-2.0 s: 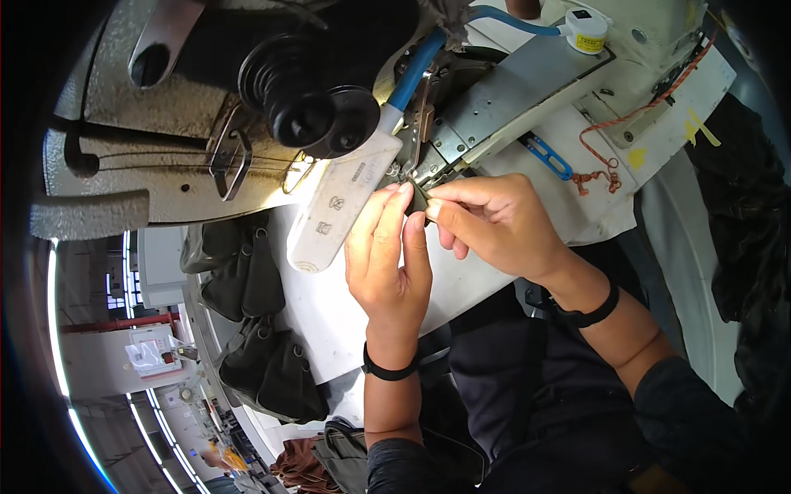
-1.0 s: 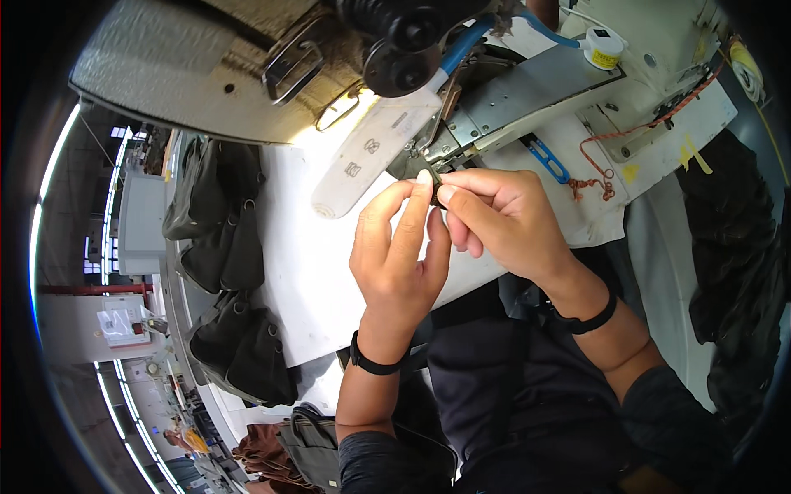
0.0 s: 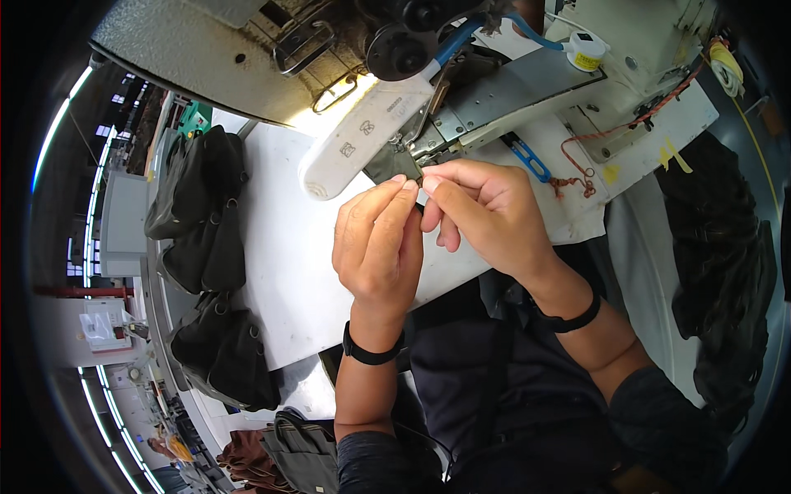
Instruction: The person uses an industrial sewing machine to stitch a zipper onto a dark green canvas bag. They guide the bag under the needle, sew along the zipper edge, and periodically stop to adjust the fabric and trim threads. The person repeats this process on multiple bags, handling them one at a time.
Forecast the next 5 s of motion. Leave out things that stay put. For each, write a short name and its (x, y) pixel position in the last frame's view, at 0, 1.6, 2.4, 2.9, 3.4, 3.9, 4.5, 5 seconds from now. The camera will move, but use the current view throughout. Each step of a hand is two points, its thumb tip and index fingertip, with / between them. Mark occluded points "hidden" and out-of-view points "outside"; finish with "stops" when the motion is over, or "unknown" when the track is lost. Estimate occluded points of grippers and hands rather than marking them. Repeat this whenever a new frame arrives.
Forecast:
dark green canvas bag with zipper: (395, 164) (401, 178) (391, 157) (385, 167) (386, 150) stops
left hand: (409, 199)/(413, 186) (394, 177)/(394, 159) (381, 176)/(387, 156) (393, 177)/(381, 151) (384, 182)/(396, 165) (374, 186)/(398, 162) stops
right hand: (431, 184)/(415, 183) (416, 155)/(412, 178) (412, 137)/(407, 142) (416, 135)/(413, 146) (426, 139)/(421, 140) (415, 130)/(420, 155) (412, 132)/(417, 152) (413, 131)/(417, 149)

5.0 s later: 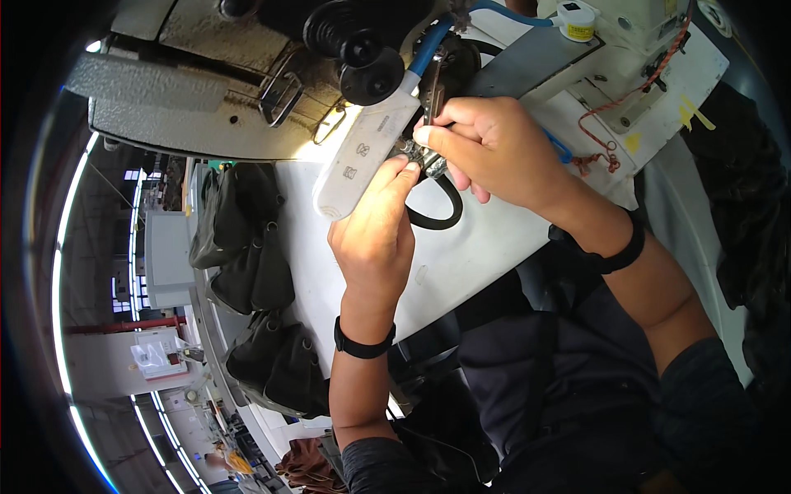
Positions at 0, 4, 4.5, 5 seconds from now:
dark green canvas bag with zipper: (405, 154) (413, 179) (412, 167) (334, 117)
left hand: (396, 189)/(414, 168) (396, 178)/(403, 163) (402, 168)/(403, 154) (409, 182)/(413, 163)

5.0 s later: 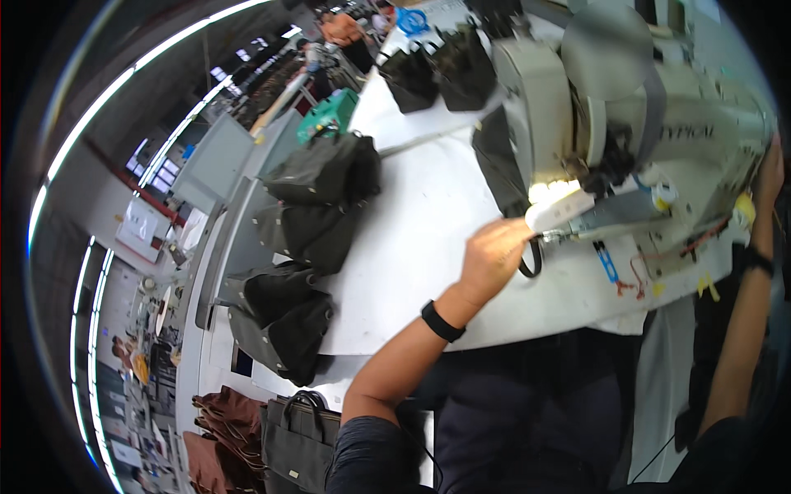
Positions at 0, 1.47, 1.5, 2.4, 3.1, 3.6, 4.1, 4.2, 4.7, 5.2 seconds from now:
dark green canvas bag with zipper: (501, 167) (481, 240) (483, 241) (453, 306) (506, 317) (507, 309) (499, 301) (495, 301) (505, 301) (506, 307)
left hand: (520, 238)/(533, 228) (462, 282)/(472, 242) (455, 282)/(464, 243) (430, 187)/(429, 185) (521, 226)/(521, 216) (532, 230)/(533, 219) (526, 207)/(529, 194) (526, 206)/(527, 195) (534, 211)/(528, 205) (543, 197)/(540, 196)

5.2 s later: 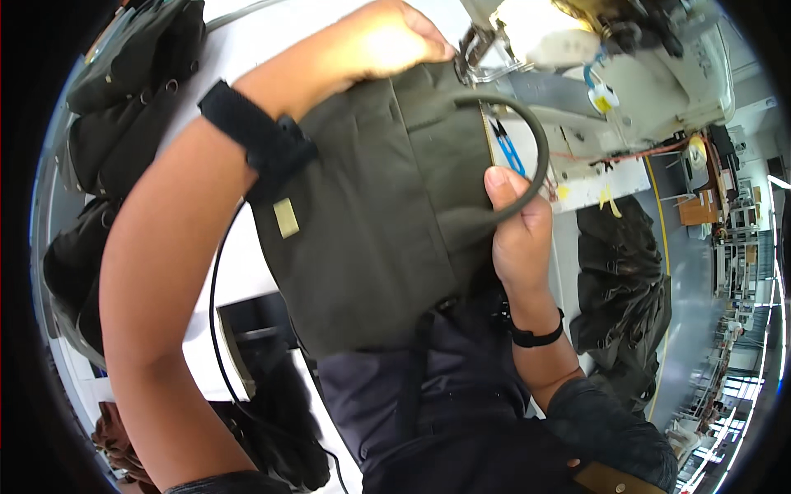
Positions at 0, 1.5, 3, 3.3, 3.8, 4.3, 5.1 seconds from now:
dark green canvas bag with zipper: (377, 210) (417, 211) (424, 211) (432, 180) (415, 157) (412, 132) (414, 110)
left hand: (445, 53)/(434, 55) (441, 271)/(464, 270) (439, 240)/(481, 181) (434, 270)/(432, 220) (480, 299)/(471, 229) (471, 254)/(465, 192) (460, 209)/(467, 149)
right hand: (491, 174)/(477, 192) (478, 258)/(459, 279) (461, 239)/(450, 275) (470, 248)/(462, 288) (487, 259)/(497, 307) (484, 217)/(487, 267) (479, 172)/(469, 210)

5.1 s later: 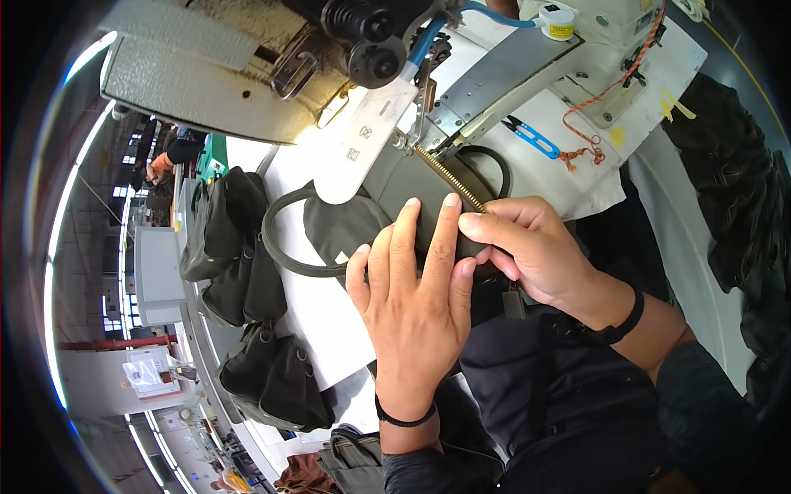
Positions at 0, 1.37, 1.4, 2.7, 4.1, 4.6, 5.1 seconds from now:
dark green canvas bag with zipper: (383, 210) (367, 199) (366, 199) (347, 204) (332, 210) (330, 207) (340, 202)
left hand: (467, 257)/(448, 203) (449, 226)/(428, 176) (447, 224)/(426, 174) (431, 196)/(419, 179) (403, 169)/(399, 155) (400, 167)/(402, 155) (402, 184)/(386, 160)
right hand: (468, 215)/(479, 250) (446, 194)/(451, 226) (444, 191)/(448, 222) (443, 176)/(445, 194) (438, 161)/(445, 176) (443, 158)/(442, 175) (442, 199)/(440, 169)

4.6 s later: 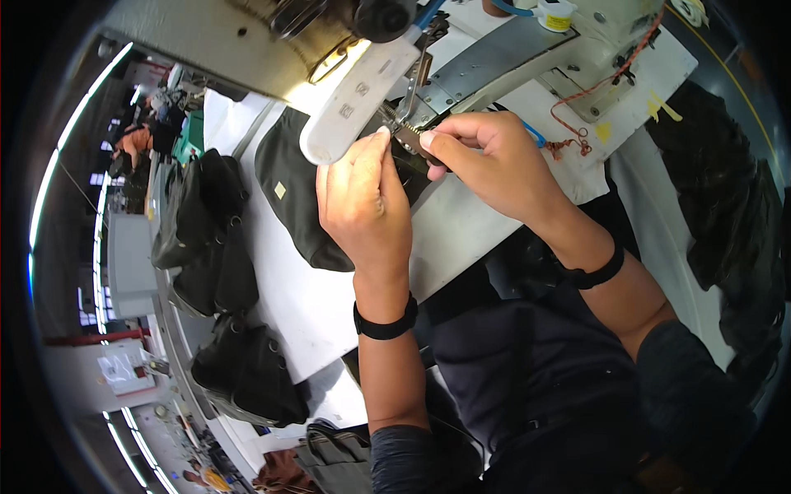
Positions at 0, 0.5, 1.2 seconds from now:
dark green canvas bag with zipper: (309, 185) (320, 182) (438, 252)
left hand: (384, 147)/(387, 134) (385, 166)/(370, 139) (395, 161)/(375, 153)
right hand: (429, 139)/(427, 157) (427, 181)/(426, 150) (459, 129)/(441, 120)

